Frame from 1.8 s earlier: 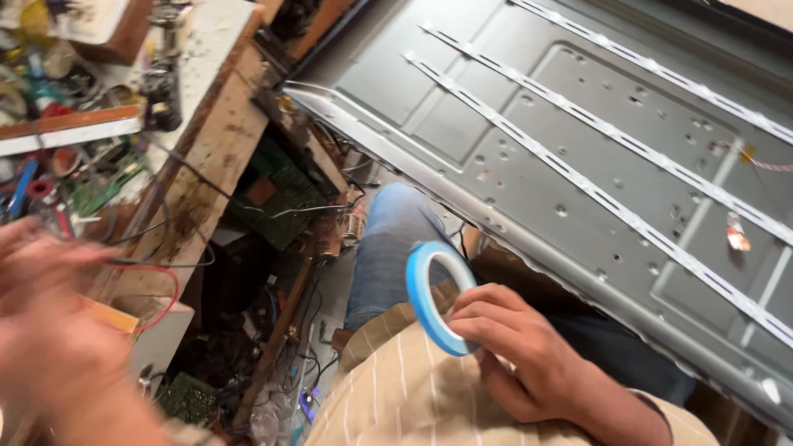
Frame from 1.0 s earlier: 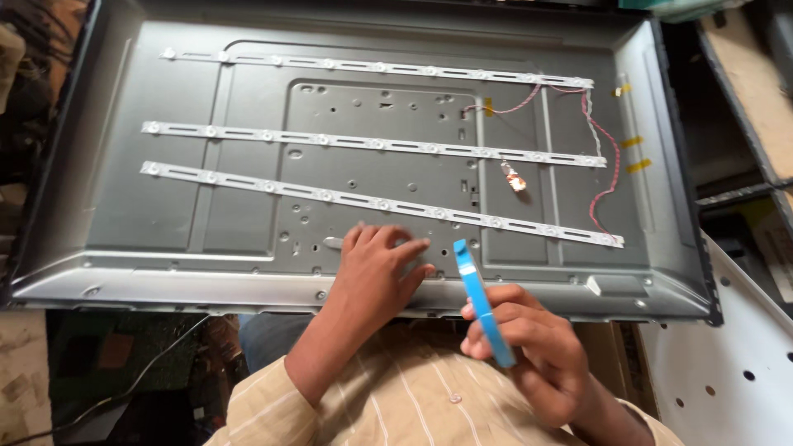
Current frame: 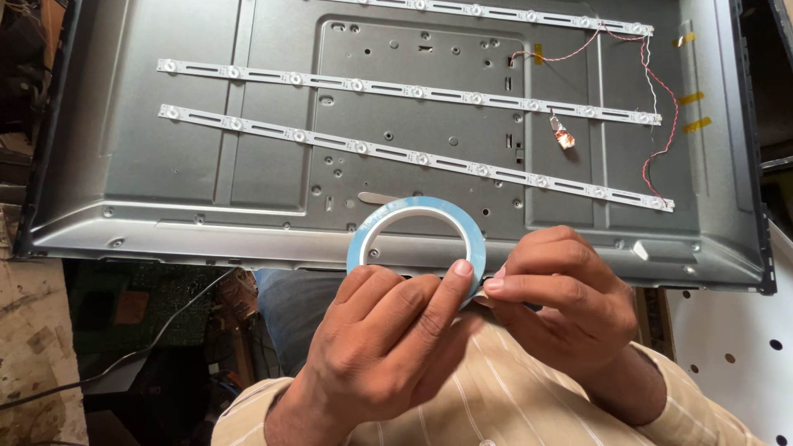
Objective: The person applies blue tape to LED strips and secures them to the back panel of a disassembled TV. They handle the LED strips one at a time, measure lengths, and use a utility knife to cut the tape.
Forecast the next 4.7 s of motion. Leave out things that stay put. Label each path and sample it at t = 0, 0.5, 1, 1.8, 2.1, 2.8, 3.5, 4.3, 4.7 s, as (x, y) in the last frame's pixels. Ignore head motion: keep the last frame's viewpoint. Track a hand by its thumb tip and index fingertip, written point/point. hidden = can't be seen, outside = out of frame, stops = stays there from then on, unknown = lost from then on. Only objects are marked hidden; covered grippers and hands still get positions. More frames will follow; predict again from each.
blue tape roll: (416, 254) (379, 247) (338, 298) (371, 298) (384, 304) (409, 319) (413, 311) (408, 316) (409, 321)
metal scalpel knife: (387, 201) (387, 201) (394, 200) (460, 233) (463, 294) (410, 332) (435, 365) (433, 321) (448, 375)
left hand: (457, 312)/(463, 263) (423, 313)/(433, 300) (323, 334)/(324, 296) (370, 293)/(370, 270) (386, 301)/(385, 275) (406, 306)/(412, 280) (406, 299)/(411, 277) (406, 302)/(411, 284) (405, 307)/(409, 297)
right hand: (475, 289)/(496, 279) (489, 320)/(645, 260) (413, 207)/(408, 186) (462, 226)/(486, 214) (497, 285)/(494, 279) (395, 322)/(424, 302) (436, 357)/(431, 351) (438, 310)/(435, 312) (435, 344)/(426, 309)

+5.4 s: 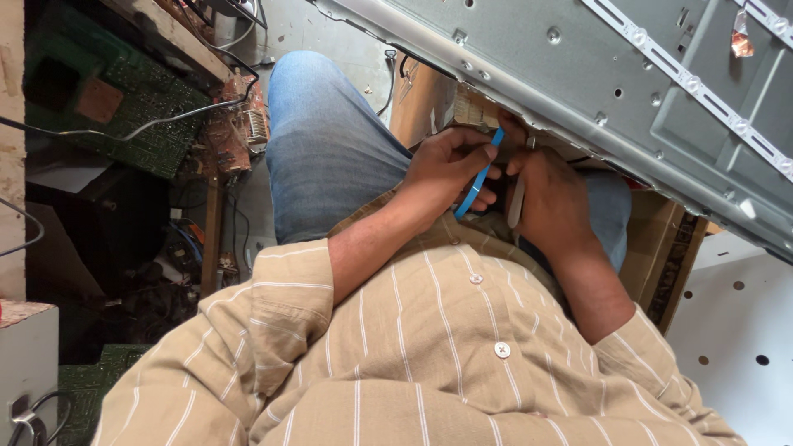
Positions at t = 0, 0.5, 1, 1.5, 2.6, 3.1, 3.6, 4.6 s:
blue tape roll: (477, 182) (463, 188) (465, 187) (469, 183) (476, 177) (438, 188) (451, 4) outside
metal scalpel knife: (518, 192) (575, 216) (565, 189) (566, 167) (605, 219) (654, 133) (613, 92) (615, 72)
crumpled copper foil scrap: (741, 41) (741, 41) (741, 41) (741, 41) (741, 41) (741, 41) (741, 41) (737, 5)
left hand: (490, 148)/(492, 144) (483, 157)/(483, 159) (485, 154)/(485, 160) (490, 150)/(490, 156) (485, 170)/(494, 159) (491, 210)/(518, 158) outside outside
right hand: (513, 180)/(518, 166) (528, 176)/(524, 153) (521, 168)/(527, 146) (526, 149)/(526, 135) (563, 193)/(567, 180) (673, 162)/(682, 146) (654, 100)/(662, 77) (734, 12)/outside

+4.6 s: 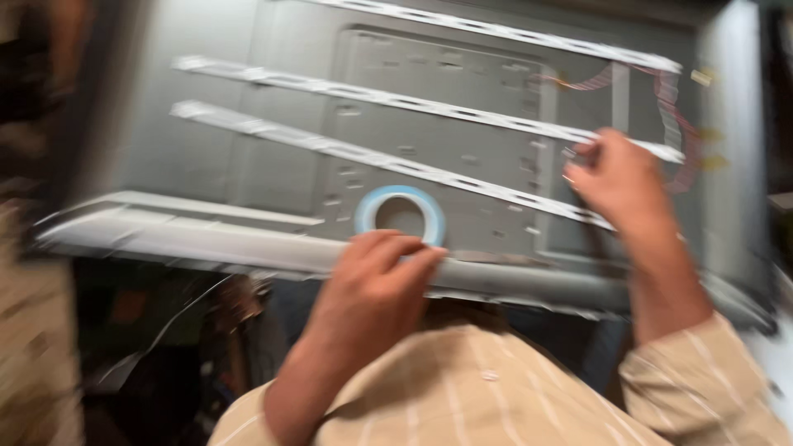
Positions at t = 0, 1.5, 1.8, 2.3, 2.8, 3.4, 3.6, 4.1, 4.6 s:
blue tape roll: (400, 223) (389, 227) (389, 227) (389, 227) (389, 227) (389, 227) (389, 227) (393, 232) (452, 282)
LED backlight strip: (489, 28) (489, 28) (489, 28) outside (431, 5) (404, 152) (394, 166) (385, 165) (405, 170)
left hand: (421, 276)/(431, 256) (122, 34)/outside outside outside outside (283, 127)/(292, 116) (290, 147)/(295, 132) (404, 286)/(409, 251) (459, 284)/(477, 270)
right hand: (576, 171)/(591, 154) (760, 115)/(776, 97) (659, 37)/(661, 15) (623, 38)/(629, 25) (626, 46)/(633, 33) (664, 218)/(667, 187) (616, 230)/(615, 206) (610, 233)/(613, 208) (491, 293)/(493, 261)

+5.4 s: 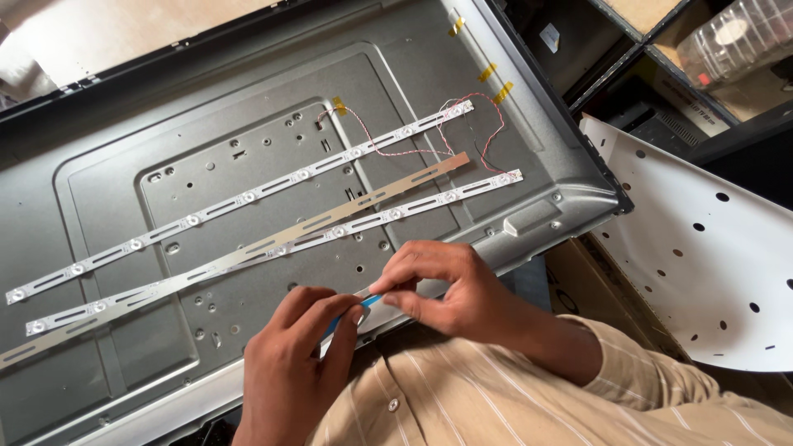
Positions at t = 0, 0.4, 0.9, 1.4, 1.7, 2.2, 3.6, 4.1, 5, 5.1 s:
blue tape roll: (347, 315) (360, 264) (399, 200) (407, 193) (406, 194) (407, 200) (412, 204) (392, 208) (398, 213) (397, 206)
LED backlight strip: (242, 256) (238, 258) (236, 261) (229, 265) (229, 268) (228, 270) (237, 268) (236, 269) (243, 291) (254, 285)
left hand: (354, 313)/(351, 302) (376, 254)/(375, 251) (437, 162)/(431, 162) (454, 152)/(447, 154) (455, 158)/(444, 159) (455, 160)/(445, 162) (459, 165)/(444, 170) (445, 172)/(426, 182) (441, 166)/(435, 180) (443, 162)/(433, 178)
right hand: (389, 303)/(377, 291) (466, 166)/(463, 143) (473, 155)/(462, 135) (477, 153)/(464, 133) (480, 154)/(467, 136) (481, 157)/(468, 138) (483, 145)/(478, 132) (485, 143)/(483, 126) (463, 146)/(476, 112) (467, 141)/(472, 119)

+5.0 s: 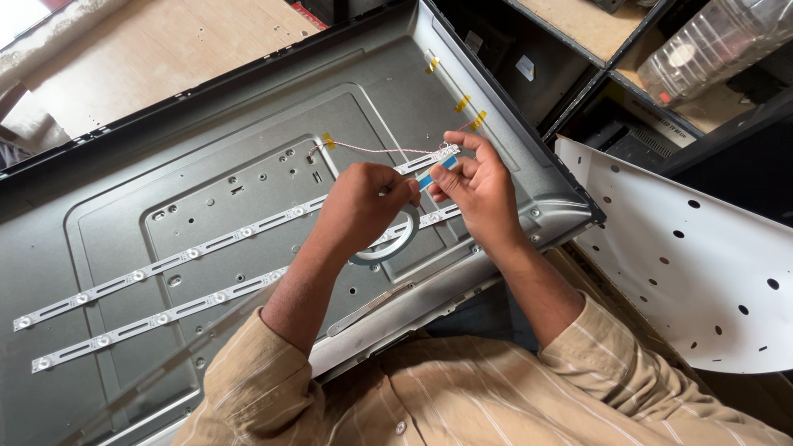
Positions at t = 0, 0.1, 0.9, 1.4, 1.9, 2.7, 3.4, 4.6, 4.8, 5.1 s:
blue tape roll: (383, 232) (382, 226) (350, 250) (354, 250) (355, 252) (314, 280) (308, 300) (295, 312) (276, 331) (270, 341)
LED backlight strip: (242, 312) (252, 307) (243, 321) (238, 321) (237, 320) (248, 310) (244, 322) (228, 341) (246, 325) (247, 323)
left hand: (416, 187)/(413, 200) (417, 183)/(410, 198) (380, 201)/(370, 215) (381, 203)/(372, 216) (380, 201)/(371, 214) (342, 227)/(333, 234) (330, 252)/(322, 262) (318, 265)/(316, 272) (300, 283)/(294, 291) (293, 292)/(288, 300)
right hand: (435, 169)/(445, 139) (438, 164)/(442, 145) (439, 149)/(434, 136) (419, 161)/(449, 113) (406, 172)/(456, 117) (407, 163)/(434, 115) (402, 167)/(408, 152) (357, 224)/(380, 202) (373, 202)/(396, 182) (373, 199)/(397, 179)

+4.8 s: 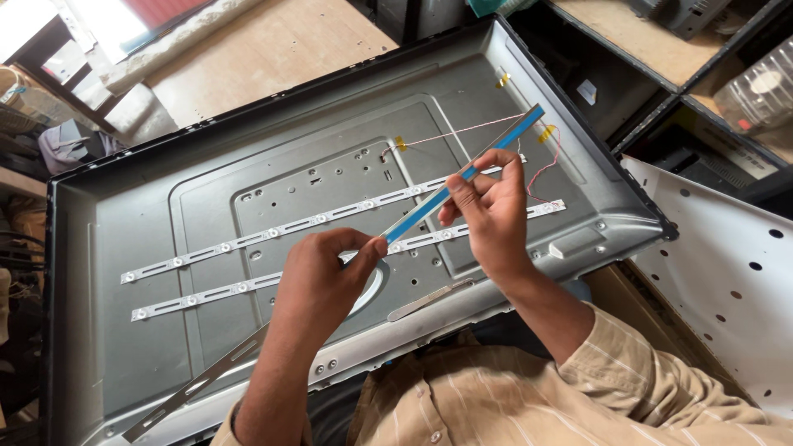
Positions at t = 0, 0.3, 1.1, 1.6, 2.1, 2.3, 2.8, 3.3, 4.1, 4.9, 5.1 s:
blue tape roll: (359, 284) (353, 293) (371, 298) (359, 288) (338, 294) (329, 308) (297, 348) (308, 361) (332, 362) (333, 414) outside
LED backlight strip: (335, 275) (335, 274) (342, 283) (336, 289) (327, 292) (337, 289) (346, 287) (347, 295) (354, 304) (394, 320) (393, 326)
left hand: (386, 242)/(376, 252) (379, 250)/(369, 260) (390, 256)/(382, 265) (376, 255)/(376, 260) (364, 273)/(364, 271) (352, 281)/(342, 290) (322, 310)/(315, 324) (328, 320)/(324, 328) (344, 320)/(340, 324) (351, 391)/(357, 380) (335, 412)/(343, 397)
right hand: (454, 179)/(476, 164) (456, 175)/(478, 161) (402, 240)/(429, 191) (407, 232)/(421, 216) (397, 235)/(405, 225) (406, 227)/(412, 218) (432, 203)/(438, 193) (435, 203)/(444, 187) (384, 268)/(394, 219) (400, 297)/(388, 292) (415, 280)/(406, 275)

